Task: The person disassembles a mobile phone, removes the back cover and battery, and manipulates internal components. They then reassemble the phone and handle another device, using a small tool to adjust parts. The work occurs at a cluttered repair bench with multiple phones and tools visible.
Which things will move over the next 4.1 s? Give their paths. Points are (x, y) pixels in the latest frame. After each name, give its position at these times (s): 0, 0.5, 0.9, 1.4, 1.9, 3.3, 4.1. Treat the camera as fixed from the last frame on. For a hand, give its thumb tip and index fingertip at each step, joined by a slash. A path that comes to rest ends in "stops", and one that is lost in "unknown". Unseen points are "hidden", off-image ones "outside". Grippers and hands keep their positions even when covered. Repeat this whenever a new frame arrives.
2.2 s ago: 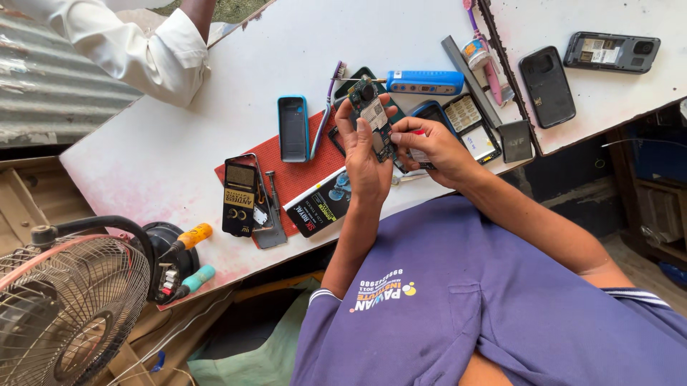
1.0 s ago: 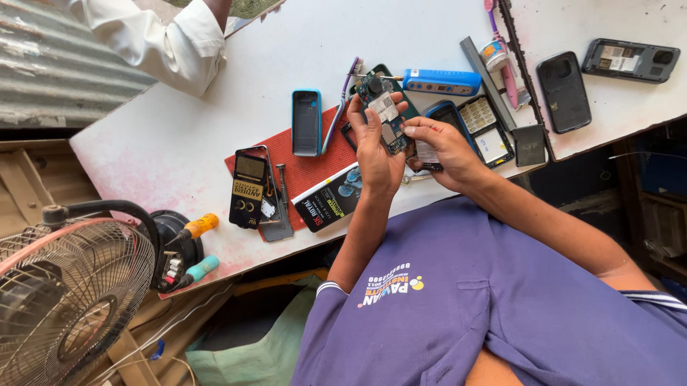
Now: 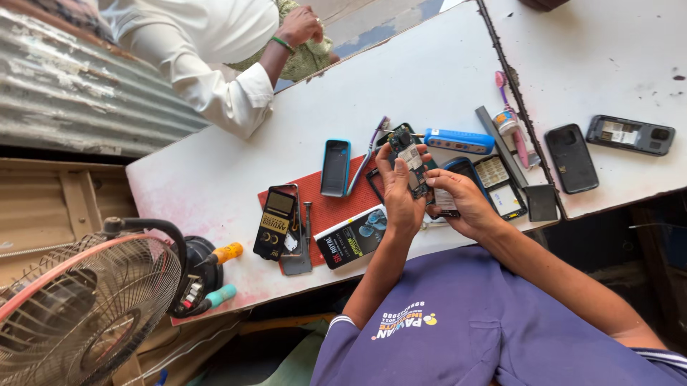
phone circuit board with screen: (411, 164) (412, 158) (412, 153) (412, 168) (414, 184) (411, 171) (408, 181)
left hand: (397, 161)/(394, 143) (398, 155)/(395, 139) (399, 150)/(399, 133) (398, 155)/(391, 141) (416, 190)/(407, 179) (410, 182)/(410, 178) (404, 199)/(409, 196)
right hand: (433, 178)/(425, 177) (433, 175)/(425, 171) (431, 168)/(420, 166) (432, 168)/(423, 167) (431, 181)/(426, 181) (423, 180)/(420, 168) (415, 203)/(417, 195)

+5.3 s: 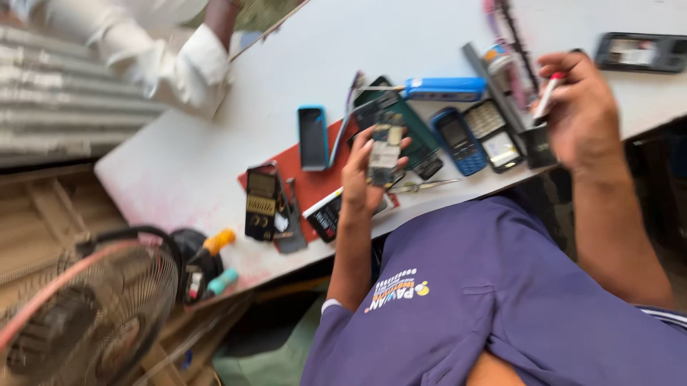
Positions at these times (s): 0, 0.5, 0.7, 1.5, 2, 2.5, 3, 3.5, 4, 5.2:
phone circuit board with screen: (385, 148) (393, 153) (390, 144) (399, 149) (384, 149) (416, 150) (404, 168) (327, 158) (331, 151) (374, 144)
white and red phone battery: (547, 96) (433, 135) (479, 127) (465, 137) (474, 142) (465, 152) (446, 160) hidden hidden hidden
left hand: (368, 143)/(382, 125) (379, 145)/(386, 127) (400, 153)/(387, 128) (409, 169)/(389, 131) (405, 165)/(379, 126) (423, 175)/(415, 133) (411, 191)/(401, 156) (317, 166)/(319, 143) (322, 156)/(324, 137) (397, 154)/(358, 134)
right hand: (555, 87)/(550, 61) (439, 126)/(444, 106) (464, 123)/(470, 97) (443, 148)/(435, 134) (464, 115)/(445, 119) (448, 124)/(432, 131) (424, 153)/(409, 145) (376, 152)/(383, 103) (378, 148)/(384, 103) (405, 158)/(399, 139)

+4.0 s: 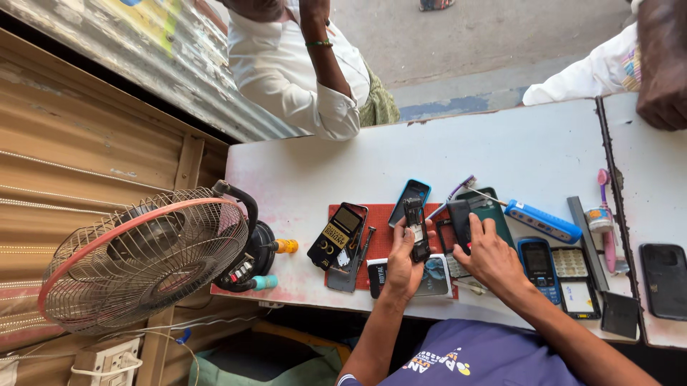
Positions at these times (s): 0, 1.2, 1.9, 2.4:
phone circuit board with screen: (415, 228) (456, 241) (429, 245) (452, 244)
white and red phone battery: hidden hidden (499, 280) (570, 296)
left hand: (407, 228)/(415, 214) (473, 259)/(446, 226) (453, 258)/(418, 215) (466, 257)/(437, 216)
right hand: (454, 247)/(476, 214) (476, 267)/(476, 249) (480, 277)/(483, 267) (545, 284)/(548, 275)

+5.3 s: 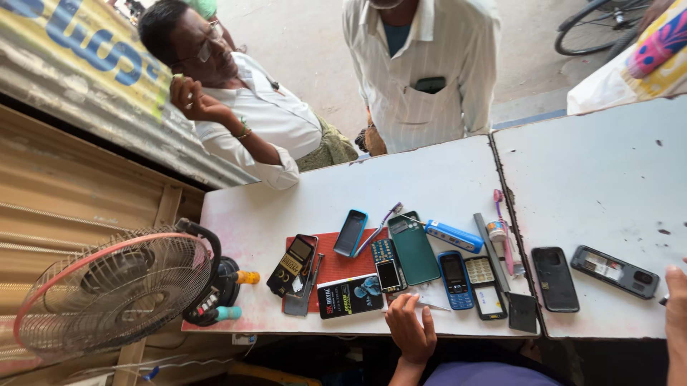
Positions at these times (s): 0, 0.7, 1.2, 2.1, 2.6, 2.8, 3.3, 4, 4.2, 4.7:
left hand: (426, 305)/(415, 292) (425, 303)/(415, 289) (425, 303)/(414, 290) (423, 302)/(413, 289) (422, 298)/(411, 286) (422, 297)/(409, 284) (434, 305)/(408, 283) (436, 299)/(414, 283) (524, 288)/(515, 269) (602, 279)/(634, 238)

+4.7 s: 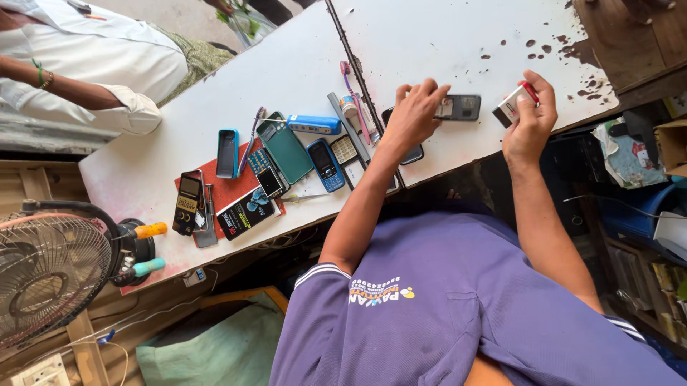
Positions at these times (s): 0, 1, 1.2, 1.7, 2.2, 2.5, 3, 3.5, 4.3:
white and red phone battery: (515, 104) (472, 115) stops
grey phone with open back: (451, 107) (383, 143) (386, 140) (389, 139) (386, 139) (368, 146) (362, 154) (362, 156) (361, 163)
black back cover with camera cutout: (409, 148) (409, 148) (405, 135) (409, 134) (413, 135) (449, 115) (436, 117) (441, 111) (429, 114)
left hand: (444, 118)/(460, 68) (400, 150)/(377, 140) (399, 150)/(379, 136) (402, 147)/(383, 134) (401, 146)/(380, 134) (387, 151)/(368, 143) (380, 159)/(364, 152) (378, 159)/(364, 154) (357, 162)/(360, 153)
right hand: (522, 78)/(526, 48) (423, 150)/(434, 151) (426, 149)/(434, 150) (430, 145)/(436, 149) (438, 145)/(441, 147) (472, 133)/(478, 135) (469, 128)/(467, 127) (472, 126)/(470, 120) (415, 143)/(415, 137)

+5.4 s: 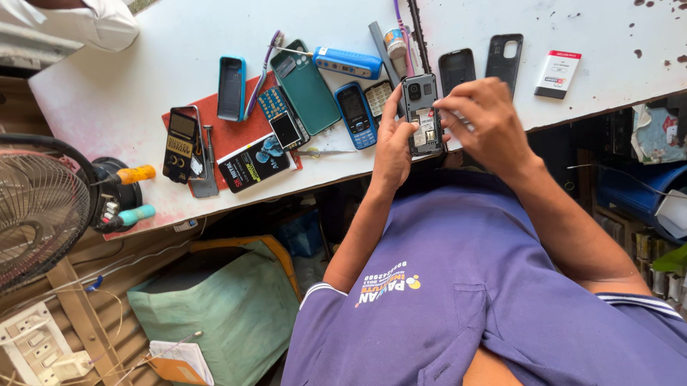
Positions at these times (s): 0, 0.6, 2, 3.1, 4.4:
grey phone with open back: (423, 115) (428, 104) (462, 113) (458, 119) (460, 127)
tiny memory card: (433, 110) hidden hidden (464, 117) (471, 115)
left hand: (415, 123)/(404, 80) (422, 114)/(410, 77) (426, 95)/(455, 78) (422, 100)/(450, 87) (424, 104)/(454, 95)
right hand: (445, 114)/(444, 104) (435, 117)/(442, 110) (459, 122)/(470, 95) (476, 125)/(470, 116) (480, 119)/(475, 112)

